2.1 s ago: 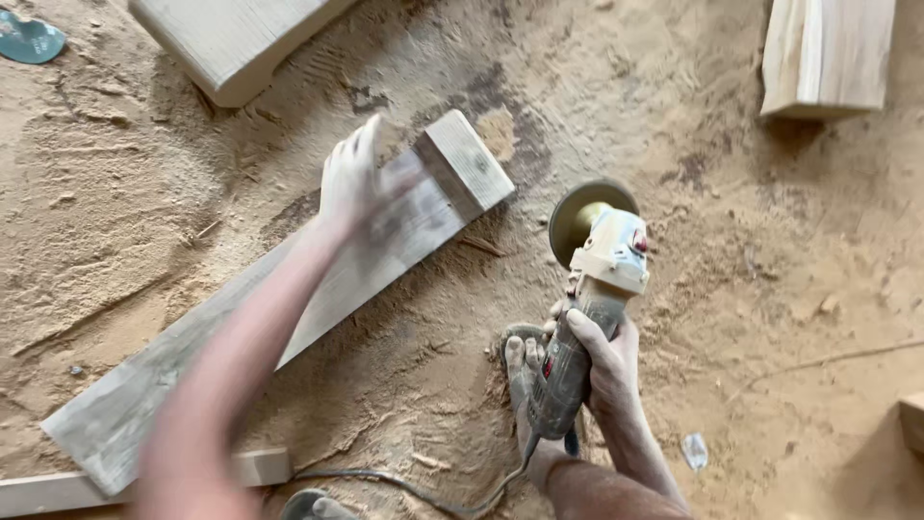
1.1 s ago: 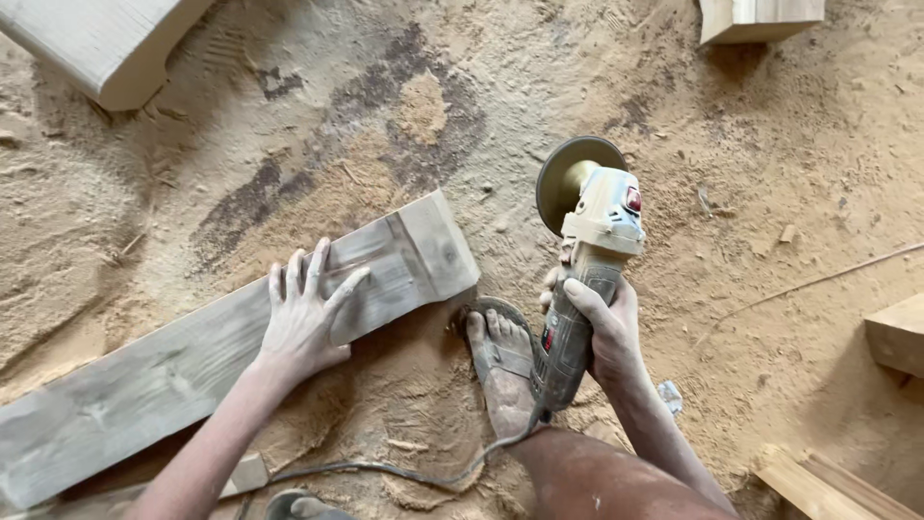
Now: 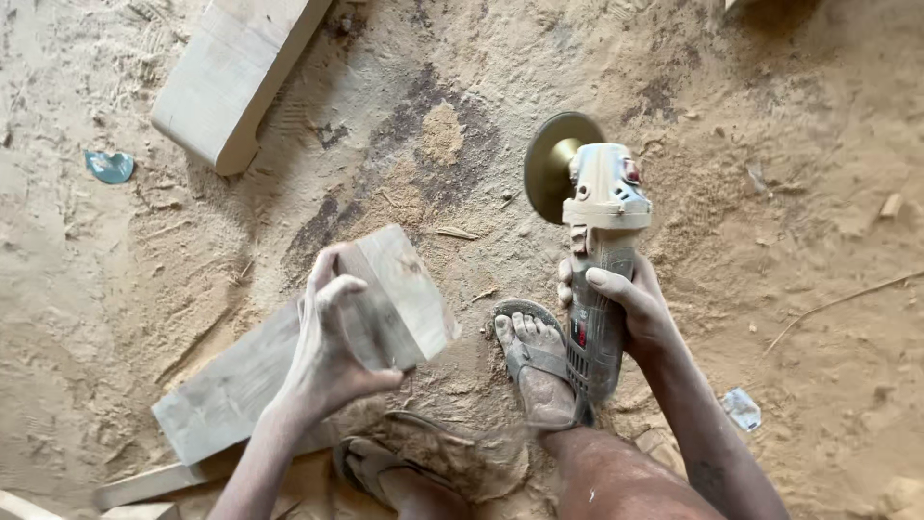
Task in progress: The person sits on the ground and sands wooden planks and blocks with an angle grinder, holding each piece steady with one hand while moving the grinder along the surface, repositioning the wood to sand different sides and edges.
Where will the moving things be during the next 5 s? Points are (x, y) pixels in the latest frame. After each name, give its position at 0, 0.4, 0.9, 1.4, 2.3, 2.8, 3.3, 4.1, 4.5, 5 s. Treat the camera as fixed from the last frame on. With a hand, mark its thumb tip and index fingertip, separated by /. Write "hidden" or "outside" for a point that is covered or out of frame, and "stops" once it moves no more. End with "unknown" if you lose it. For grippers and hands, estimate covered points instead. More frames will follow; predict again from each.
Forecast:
angle grinder: (599, 253) (539, 264) (529, 279) (530, 284) (532, 269) (516, 270) (520, 264) (485, 253) stops
wooden plank with a rounded end: (303, 347) (293, 317) (290, 311) (291, 306) (301, 303) (302, 302) (301, 300) (310, 301) stops
left hand: (399, 368)/(360, 283) (402, 318)/(354, 242) (407, 306)/(362, 232) (396, 308)/(344, 231) (398, 311)/(344, 232) (403, 312)/(350, 235) (391, 309)/(334, 234) (404, 315)/(354, 241) stops
right hand: (594, 276)/(575, 247) (548, 288)/(523, 270) (530, 308)/(515, 288) (531, 305)/(513, 293) (533, 281)/(515, 273) (518, 280)/(494, 278) (520, 272)/(501, 265) (488, 266)/(469, 266) (485, 257)/(458, 257) (486, 248)/(462, 250)

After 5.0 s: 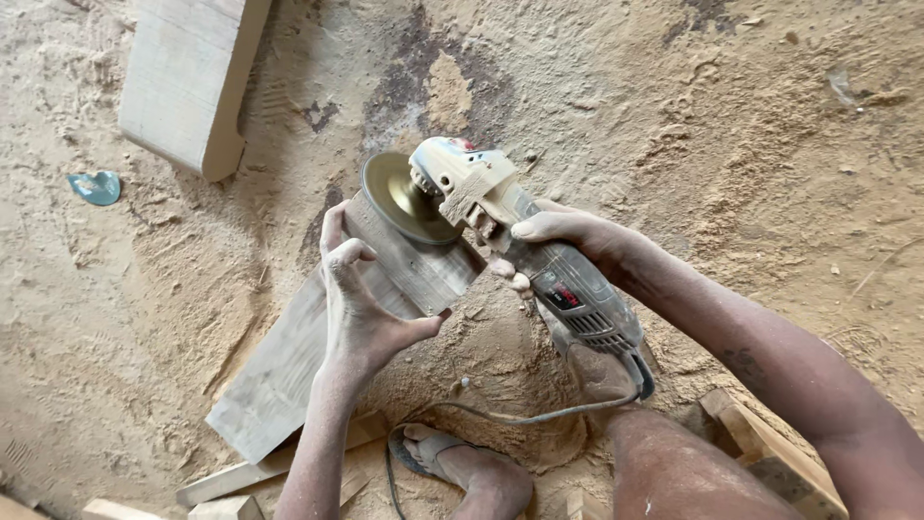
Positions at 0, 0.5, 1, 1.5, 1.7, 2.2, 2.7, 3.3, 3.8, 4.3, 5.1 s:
angle grinder: (513, 234) (519, 234) (556, 229) (510, 229) (516, 218) (514, 222) (520, 216) (514, 218) (509, 215) (522, 222) (553, 253)
left hand: (437, 315)/(369, 248) (431, 310)/(360, 244) (430, 310)/(348, 248) (431, 311)/(361, 244) (430, 311)/(361, 244) (437, 313)/(370, 248) (438, 316)/(371, 245) (444, 316)/(379, 245) (446, 317)/(382, 248) (443, 310)/(375, 241) (440, 298)/(367, 231)
right hand: (519, 228)/(488, 229) (521, 235)/(495, 235) (563, 222)/(526, 227) (514, 240)/(493, 238) (512, 235)/(496, 231) (510, 242)/(496, 238) (515, 236)/(500, 233) (507, 241)/(501, 235) (501, 239)/(494, 237) (518, 239)/(504, 239) (555, 281)/(537, 273)

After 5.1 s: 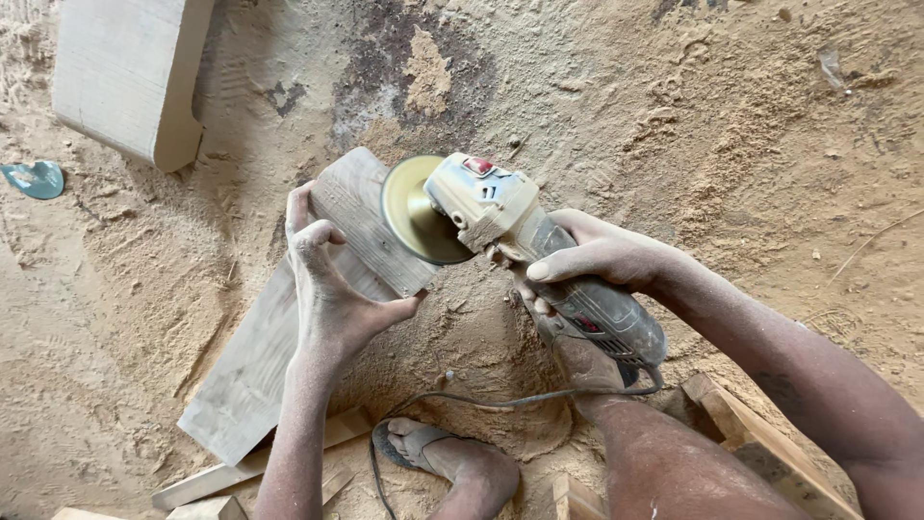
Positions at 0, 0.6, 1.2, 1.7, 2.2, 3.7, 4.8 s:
angle grinder: (534, 246) (553, 235) (537, 243) (524, 232) (511, 193) (670, 194) (592, 191)
wooden plank with a rounded end: (306, 306) (307, 301) (304, 302) (307, 302) (309, 306) (317, 332) (245, 293)
left hand: (417, 295)/(336, 228) (413, 289)/(332, 227) (412, 286)/(335, 225) (413, 290)/(333, 229) (407, 305)/(330, 241) (427, 287)/(389, 220) (334, 188)/(287, 196)
right hand: (536, 275)/(518, 266) (546, 257)/(532, 240) (536, 270)/(519, 261) (524, 258)/(503, 249) (505, 222)/(486, 217) (694, 219)/(633, 189) (605, 203)/(564, 183)

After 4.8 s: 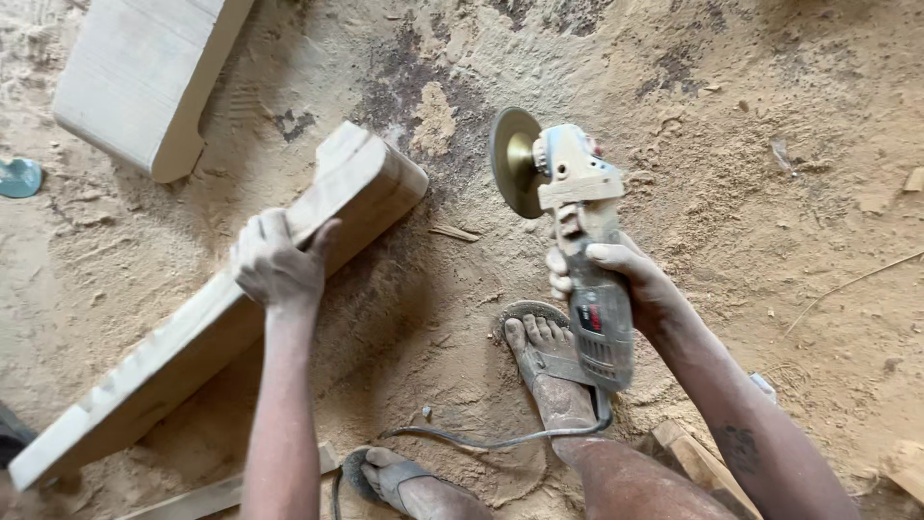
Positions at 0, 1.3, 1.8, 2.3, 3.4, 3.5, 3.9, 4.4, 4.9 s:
angle grinder: (583, 238) (486, 160) (725, 431) outside outside outside outside outside outside
wooden plank with a rounded end: (231, 311) (238, 316) (209, 342) (174, 422) (216, 385) (201, 402) (208, 393) (199, 409) (224, 383)
left hand: (336, 215)/(286, 218) (375, 269)/(401, 259) (337, 260)/(362, 231) (178, 449)/(218, 381) (294, 378)/(331, 324) (270, 406)/(305, 340) (268, 390)/(302, 328) (250, 421)/(287, 352) (284, 388)/(319, 328)
right hand: (595, 250)/(556, 230) (450, 172)/(455, 150) (701, 487)/(669, 376) outside outside/(529, 509) outside/(507, 494) outside outside/(493, 515) outside/(509, 513)

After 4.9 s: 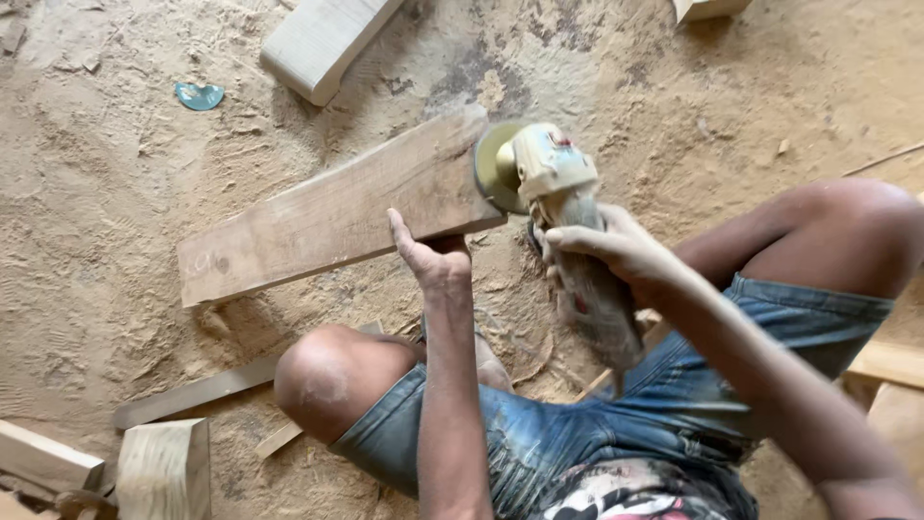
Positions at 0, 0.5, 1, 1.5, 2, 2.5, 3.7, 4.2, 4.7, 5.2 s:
angle grinder: (569, 231) (558, 243) (555, 236) (528, 215) (557, 233) (558, 192) (546, 229) (553, 252) stops
wooden plank with a rounded end: (344, 212) (329, 212) (329, 212) (328, 223) (329, 215) (338, 222) (342, 232) (336, 233) (341, 230) (331, 232)
left hand: (388, 213)/(406, 198) (382, 209)/(404, 198) (385, 210)/(401, 196) (391, 218)/(406, 201) (381, 216)/(395, 200) (389, 223)/(404, 207) (382, 232)/(404, 217) stops
right hand: (557, 235)/(547, 235) (558, 242)/(533, 238) (570, 211)/(521, 219) (508, 223)/(512, 222) (563, 209)/(526, 222) (540, 181)/(534, 189) (525, 237)/(524, 234) (560, 241)/(524, 238) (548, 234)/(537, 238) (559, 238)/(527, 240)

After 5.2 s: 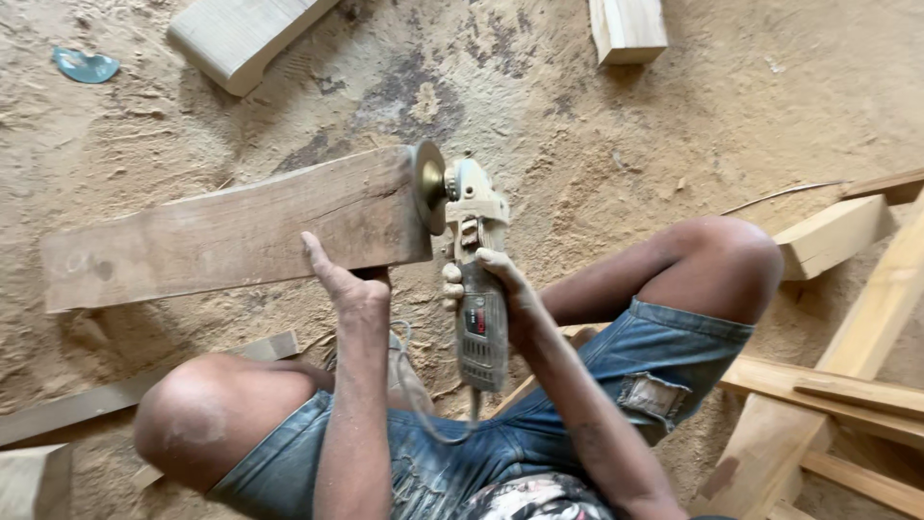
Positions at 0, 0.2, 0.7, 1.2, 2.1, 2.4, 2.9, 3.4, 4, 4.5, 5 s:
angle grinder: (476, 263) (471, 260) (468, 298) (482, 287) (476, 265) (479, 252) (478, 240) (481, 279) (486, 293) (479, 292) (465, 277)
wooden plank with a rounded end: (243, 234) (251, 232) (266, 230) (264, 230) (250, 232) (248, 232) (241, 235) (247, 227) (236, 231) (262, 233) (261, 230)
left hand: (303, 235)/(328, 224) (296, 235)/(325, 213) (285, 238)/(317, 215) (287, 238)/(316, 217) (299, 236)/(327, 216) (307, 235)/(329, 226) (310, 232)/(332, 221) (294, 228)/(322, 211) (199, 275)/(232, 239) (261, 257)/(293, 234) (282, 240)/(311, 222)
right hand: (482, 257)/(452, 257) (457, 261)/(450, 257) (474, 287)/(442, 294) (480, 273)/(458, 279) (471, 254)/(460, 253) (470, 242)/(459, 245) (460, 234)/(457, 236) (479, 275)/(468, 274) (492, 304)/(459, 292) (482, 293)/(457, 286) (452, 268)/(443, 264)

